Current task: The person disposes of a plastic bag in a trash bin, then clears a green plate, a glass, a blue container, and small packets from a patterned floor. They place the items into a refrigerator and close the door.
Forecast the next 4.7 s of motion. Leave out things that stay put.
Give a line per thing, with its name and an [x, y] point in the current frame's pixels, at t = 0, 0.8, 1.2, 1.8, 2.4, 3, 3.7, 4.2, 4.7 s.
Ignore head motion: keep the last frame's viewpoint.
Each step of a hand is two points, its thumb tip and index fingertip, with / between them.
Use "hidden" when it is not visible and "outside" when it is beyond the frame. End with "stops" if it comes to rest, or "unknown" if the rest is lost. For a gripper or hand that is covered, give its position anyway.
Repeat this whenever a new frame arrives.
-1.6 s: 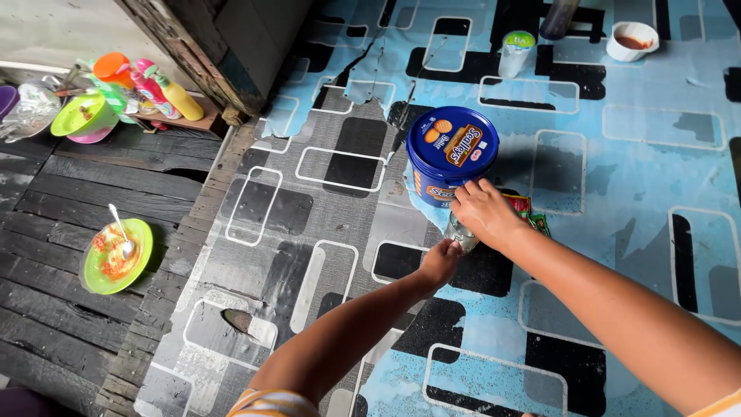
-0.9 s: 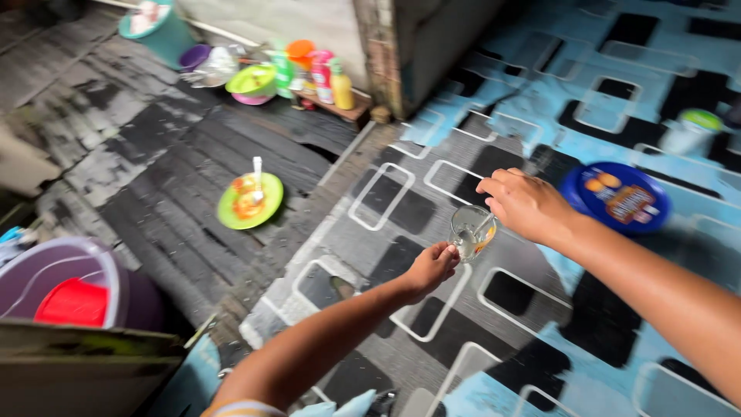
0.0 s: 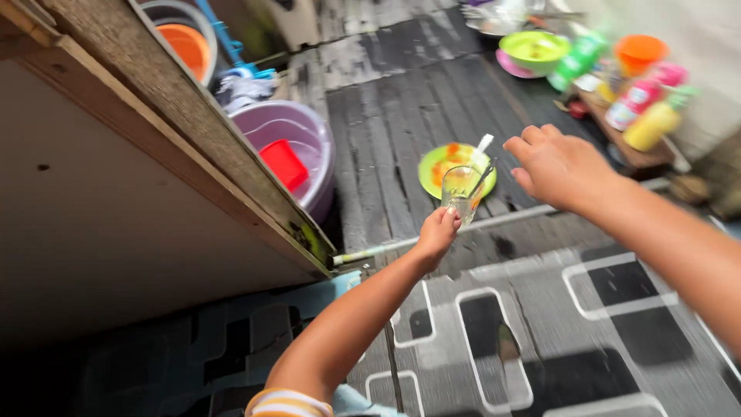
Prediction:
clear drinking glass with spoon: [461, 195] [400, 192] [401, 194] [408, 192] stops
left hand: [452, 210]/[458, 222] [401, 207]/[409, 210] [402, 210]/[410, 212] [415, 204]/[402, 218] [567, 213]/[543, 216] outside outside outside outside
right hand: [518, 179]/[515, 153] [435, 177]/[424, 157] [439, 180]/[428, 160] [479, 195]/[467, 181] [607, 241]/[602, 215] outside outside outside outside

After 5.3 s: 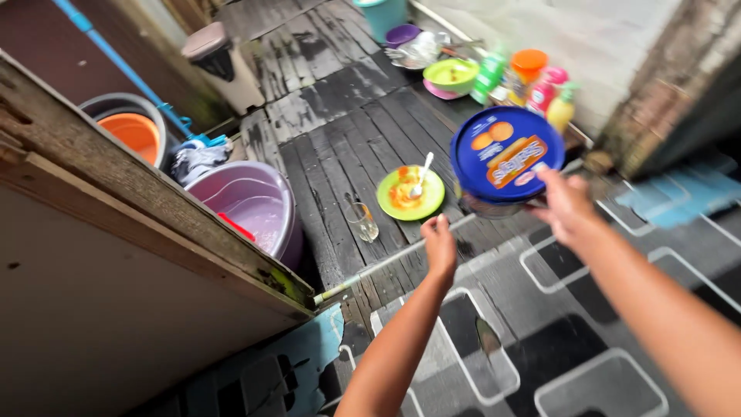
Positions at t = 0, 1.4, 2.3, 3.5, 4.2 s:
blue cookie tub: [507, 159] [341, 182] stops
left hand: [440, 219]/[437, 221] [398, 245]/[381, 237] [395, 245]/[377, 232] outside unknown
right hand: [535, 169]/[541, 173] [354, 179]/[360, 188] [491, 210]/[497, 187] outside unknown

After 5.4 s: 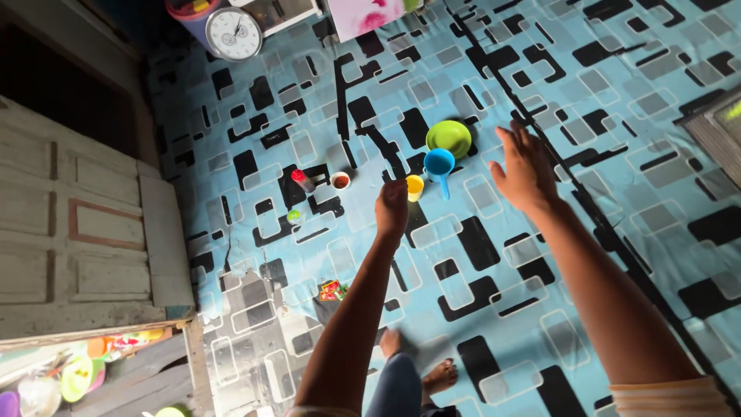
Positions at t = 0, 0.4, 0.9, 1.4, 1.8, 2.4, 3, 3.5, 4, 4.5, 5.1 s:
yellow plastic cup: [413, 188] [413, 188] [413, 188] [413, 188] [413, 188] [413, 188] [413, 188] [413, 188] [413, 187] [415, 174] [445, 68]
left hand: [402, 184]/[401, 180] [432, 135]/[426, 135] [476, 98]/[470, 98] [506, 59]/[497, 60] [483, 60]/[476, 61] [462, 116]/[461, 120] [481, 163]/[474, 160] [456, 175]/[449, 177] [442, 185]/[437, 185] [439, 165]/[421, 188] [460, 51]/[440, 63]
right hand: [492, 164]/[497, 129] [490, 140]/[490, 105] [555, 70]/[554, 38] [577, 17]/outside [544, 18]/outside [492, 45]/[474, 35] [460, 112]/[444, 110] [438, 166]/[412, 164] [427, 186]/[403, 188] [430, 171]/[406, 170] [475, 58]/[432, 54]

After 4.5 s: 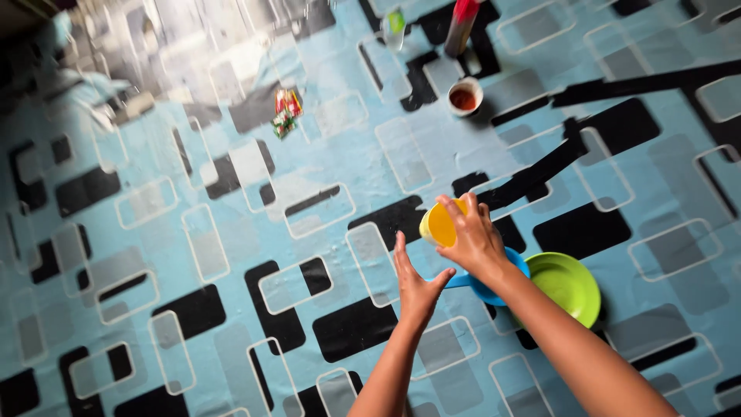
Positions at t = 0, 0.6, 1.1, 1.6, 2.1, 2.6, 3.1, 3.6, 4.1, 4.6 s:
yellow plastic cup: [441, 222] outside hidden hidden hidden hidden hidden hidden hidden hidden

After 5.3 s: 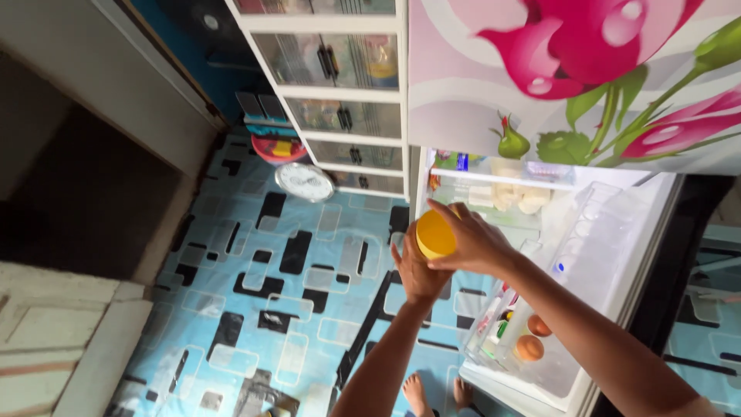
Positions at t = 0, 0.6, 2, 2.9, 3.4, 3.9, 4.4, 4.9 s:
yellow plastic cup: [437, 235] [427, 213] [446, 184] [442, 183] [442, 183] hidden hidden hidden
left hand: [461, 257]/[418, 221] [442, 237]/[403, 210] [434, 225]/[432, 211] [425, 226]/[420, 212] [383, 257]/[374, 243] [300, 334]/[288, 323] outside outside
right hand: [431, 269]/[429, 202] [424, 239]/[425, 200] [444, 189]/[462, 176] [444, 192]/[452, 177] [407, 239]/[413, 217] [295, 318]/[267, 300] outside outside

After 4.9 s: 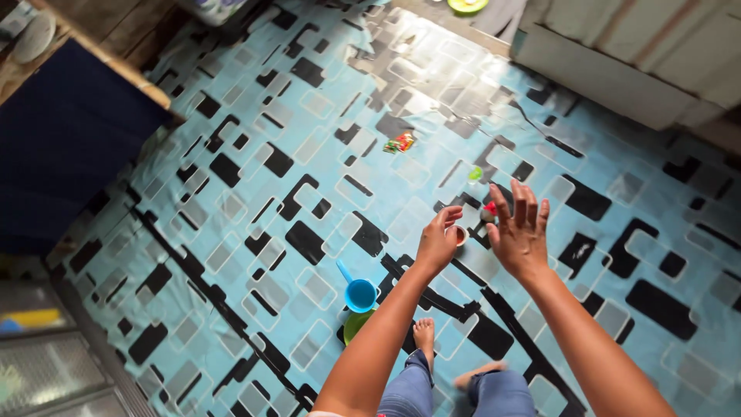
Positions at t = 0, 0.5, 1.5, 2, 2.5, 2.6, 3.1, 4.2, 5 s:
small white bowl of red sauce: [461, 235] [461, 235] [461, 235] [461, 235] [461, 235] [452, 239] [453, 239] [500, 206] [629, 322]
left hand: [452, 228]/[462, 207] [454, 210]/[453, 189] [456, 239]/[454, 227] [447, 248]/[448, 239] [448, 250]/[446, 243] [448, 251]/[446, 244] [448, 252]/[437, 248] [474, 199]/[474, 200] [604, 297]/[599, 299]
right hand: [491, 226]/[494, 185] [508, 195]/[500, 158] [506, 224]/[501, 197] [481, 240]/[481, 226] [467, 244]/[471, 236] [465, 244]/[469, 236] [463, 243]/[465, 241] [522, 211]/[525, 209] [659, 346]/[668, 341]

